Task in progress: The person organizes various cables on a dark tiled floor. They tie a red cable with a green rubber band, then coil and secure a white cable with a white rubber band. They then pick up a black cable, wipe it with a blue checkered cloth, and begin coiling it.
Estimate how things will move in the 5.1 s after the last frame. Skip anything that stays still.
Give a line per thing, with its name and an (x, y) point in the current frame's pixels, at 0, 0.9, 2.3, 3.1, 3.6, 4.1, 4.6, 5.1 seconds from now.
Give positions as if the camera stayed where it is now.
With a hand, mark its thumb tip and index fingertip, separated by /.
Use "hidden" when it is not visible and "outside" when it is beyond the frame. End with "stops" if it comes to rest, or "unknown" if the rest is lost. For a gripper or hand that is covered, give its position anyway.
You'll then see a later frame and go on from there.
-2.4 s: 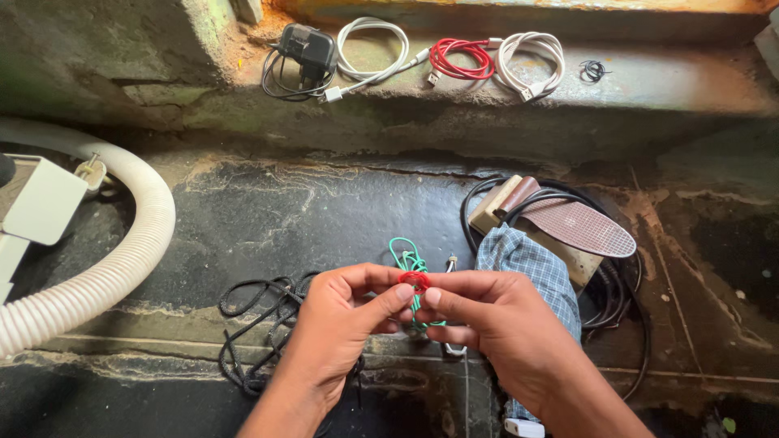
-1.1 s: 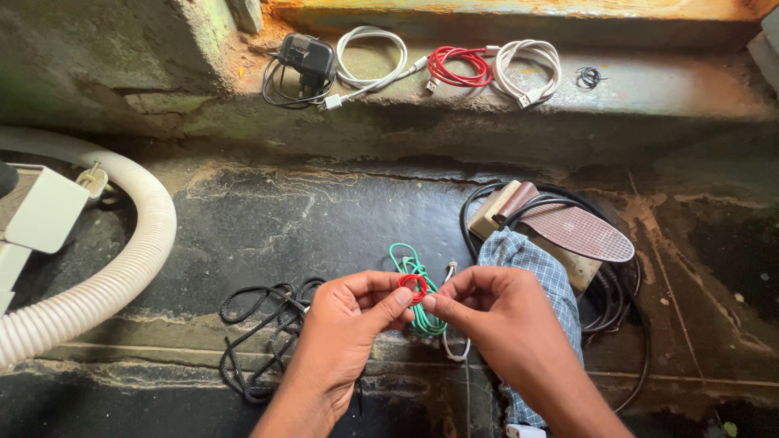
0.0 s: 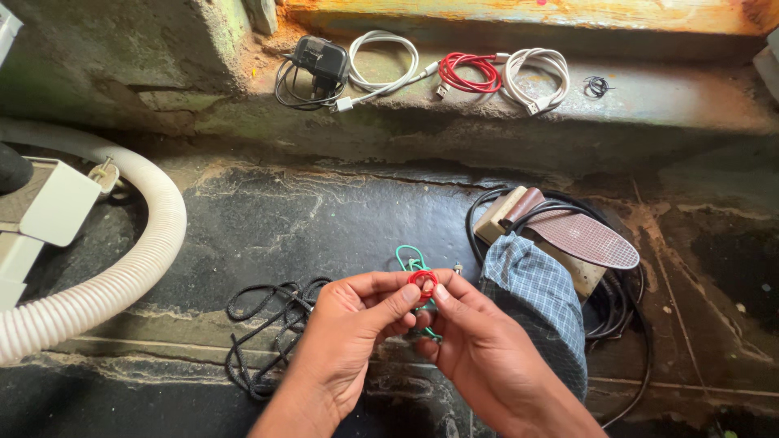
right hand: (442, 287)/(416, 284) (430, 302)/(430, 298) (436, 287)/(422, 292) (436, 284)/(415, 294) (426, 290)/(415, 302) (429, 295)/(415, 290) (433, 294)/(420, 292) (440, 290)/(423, 287)

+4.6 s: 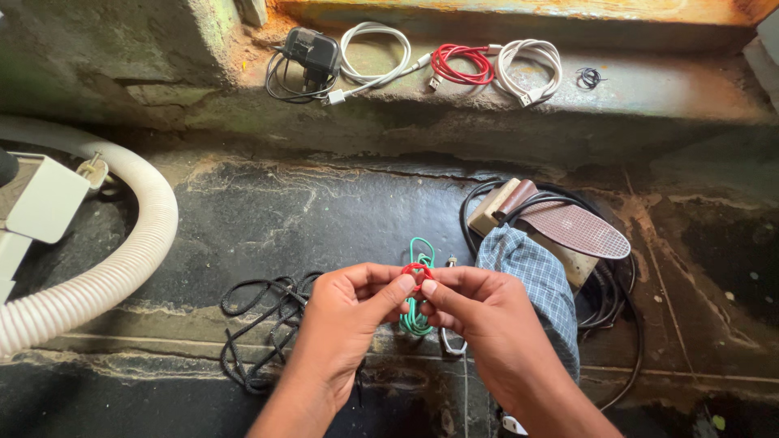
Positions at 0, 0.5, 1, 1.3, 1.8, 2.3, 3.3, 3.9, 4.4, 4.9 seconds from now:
small red wire coil: (417, 276) (414, 280) (416, 280) (418, 270) (561, 177) (609, 73) stops
short white wire: (449, 346) (449, 346) (449, 346) (449, 346) (449, 346) (449, 346) (449, 346) (463, 312) (482, 311) (486, 276)
left hand: (408, 280)/(415, 279) (409, 283)/(418, 281) (408, 280)/(423, 286) (413, 278)/(426, 279) (370, 246)/(379, 245) (359, 250)/(367, 251) (373, 256)/(380, 256) (395, 257)/(397, 262) (452, 296)/(469, 279) (426, 281)/(431, 279)
right hand: (427, 285)/(414, 283) (434, 281)/(417, 278) (435, 279)/(418, 284) (429, 275)/(415, 278) (562, 192)/(549, 185) (608, 84)/(614, 83) (571, 296)/(553, 309) (457, 371)/(471, 347) (477, 324)/(495, 326) (524, 260)/(519, 252)

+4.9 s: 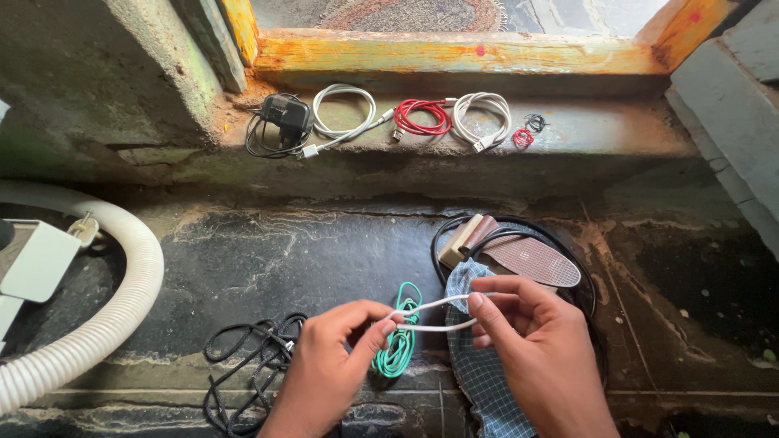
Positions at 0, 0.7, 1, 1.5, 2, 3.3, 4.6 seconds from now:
short white wire: (436, 314) (437, 338) (418, 344) (445, 323) (447, 316) (406, 330) (400, 355)
left hand: (389, 320)/(395, 317) (344, 306)/(367, 312) (387, 340)/(407, 342) (375, 322)/(374, 308) (358, 322)/(354, 304) (394, 329)/(383, 334) (403, 336)/(395, 334)
right hand: (473, 295)/(472, 287) (472, 309)/(470, 308) (429, 358)/(418, 329) (453, 316)/(451, 299) (461, 312)/(457, 291) (426, 340)/(433, 337) (427, 345)/(418, 344)

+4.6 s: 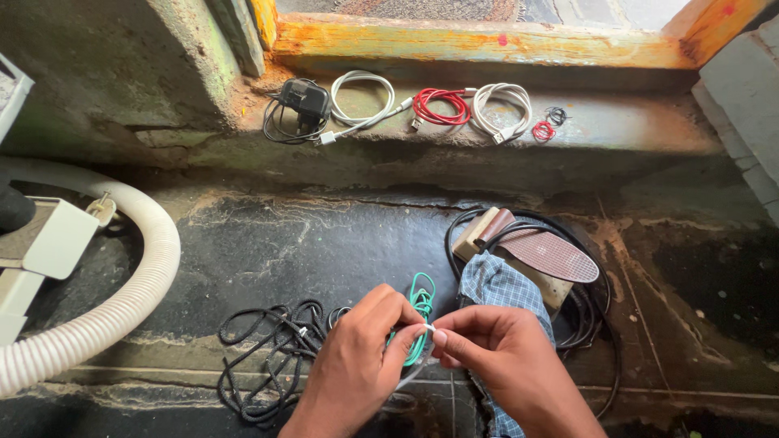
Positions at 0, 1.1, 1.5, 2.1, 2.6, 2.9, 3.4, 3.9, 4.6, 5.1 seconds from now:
short white wire: (427, 341) (430, 347) (422, 358) (409, 343) (433, 336) (434, 347) (446, 323) (441, 336) (468, 362) (469, 361)
left hand: (419, 326)/(411, 324) (425, 343)/(427, 339) (428, 344)/(420, 349) (421, 333)/(409, 339) (417, 336)/(412, 342) (419, 336)/(410, 344) (411, 323)/(410, 333) (411, 322)/(410, 334) (443, 373)/(432, 363) (419, 330)/(415, 316)
right hand: (440, 337)/(431, 336) (430, 349)/(433, 359) (425, 345)/(427, 356) (433, 342)/(427, 348) (444, 331)/(444, 328) (434, 335)/(437, 328) (448, 327)/(445, 289) (445, 324)/(444, 315) (497, 276)/(497, 261) (485, 289)/(475, 281)

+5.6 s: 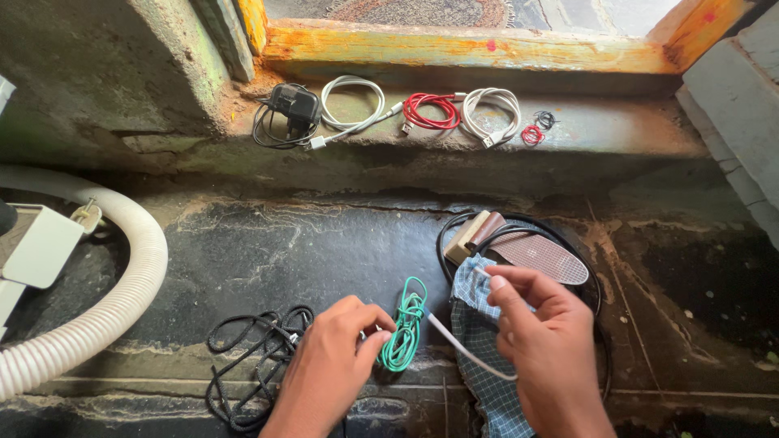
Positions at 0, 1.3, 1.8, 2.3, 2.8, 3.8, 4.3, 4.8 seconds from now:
short white wire: (469, 355) (453, 287) (340, 268) (395, 298) (389, 317) (387, 335) (427, 363) (401, 339)
left hand: (387, 334)/(386, 323) (378, 335)/(413, 365) (361, 301)/(386, 341) (393, 345)/(393, 399) (377, 335)/(387, 384) (375, 323)/(380, 324) (407, 372)/(380, 391) (377, 335)/(366, 383)
right hand: (499, 282)/(486, 270) (532, 264)/(503, 280) (439, 308)/(475, 235) (412, 334)/(402, 283) (407, 333)/(399, 320) (421, 348)/(413, 378) (456, 342)/(434, 332) (417, 333)/(429, 337)

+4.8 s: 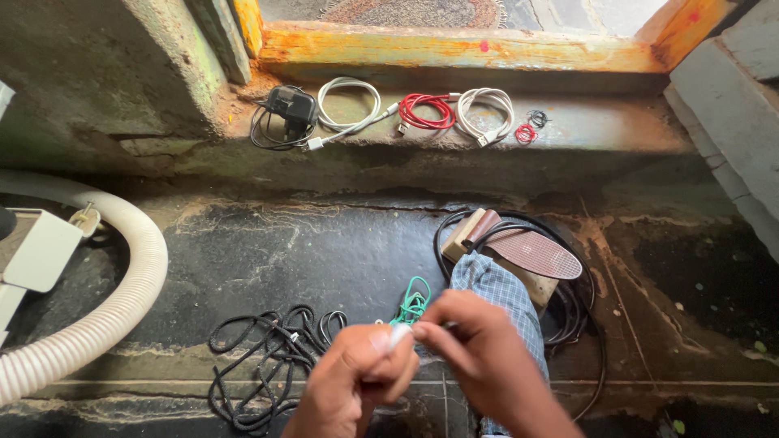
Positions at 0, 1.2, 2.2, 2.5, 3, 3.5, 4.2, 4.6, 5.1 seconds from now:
short white wire: (399, 335) (398, 331) (404, 315) (404, 316) (405, 310) (399, 305) (405, 303) (407, 313) (401, 306)
left hand: (376, 331)/(366, 378) (395, 338)/(384, 359) (393, 313)/(407, 341) (392, 311)/(411, 325) (376, 306)/(385, 284) (361, 288)/(376, 281) (390, 307)/(387, 275) (393, 309)/(393, 287) (384, 294)/(384, 289)
right hand: (415, 329)/(427, 333) (409, 366)/(428, 363) (410, 329)/(404, 325) (419, 321)/(410, 316) (433, 302)/(428, 279) (442, 301)/(432, 290) (435, 307)/(416, 303) (437, 313)/(419, 291) (417, 314)/(413, 284)

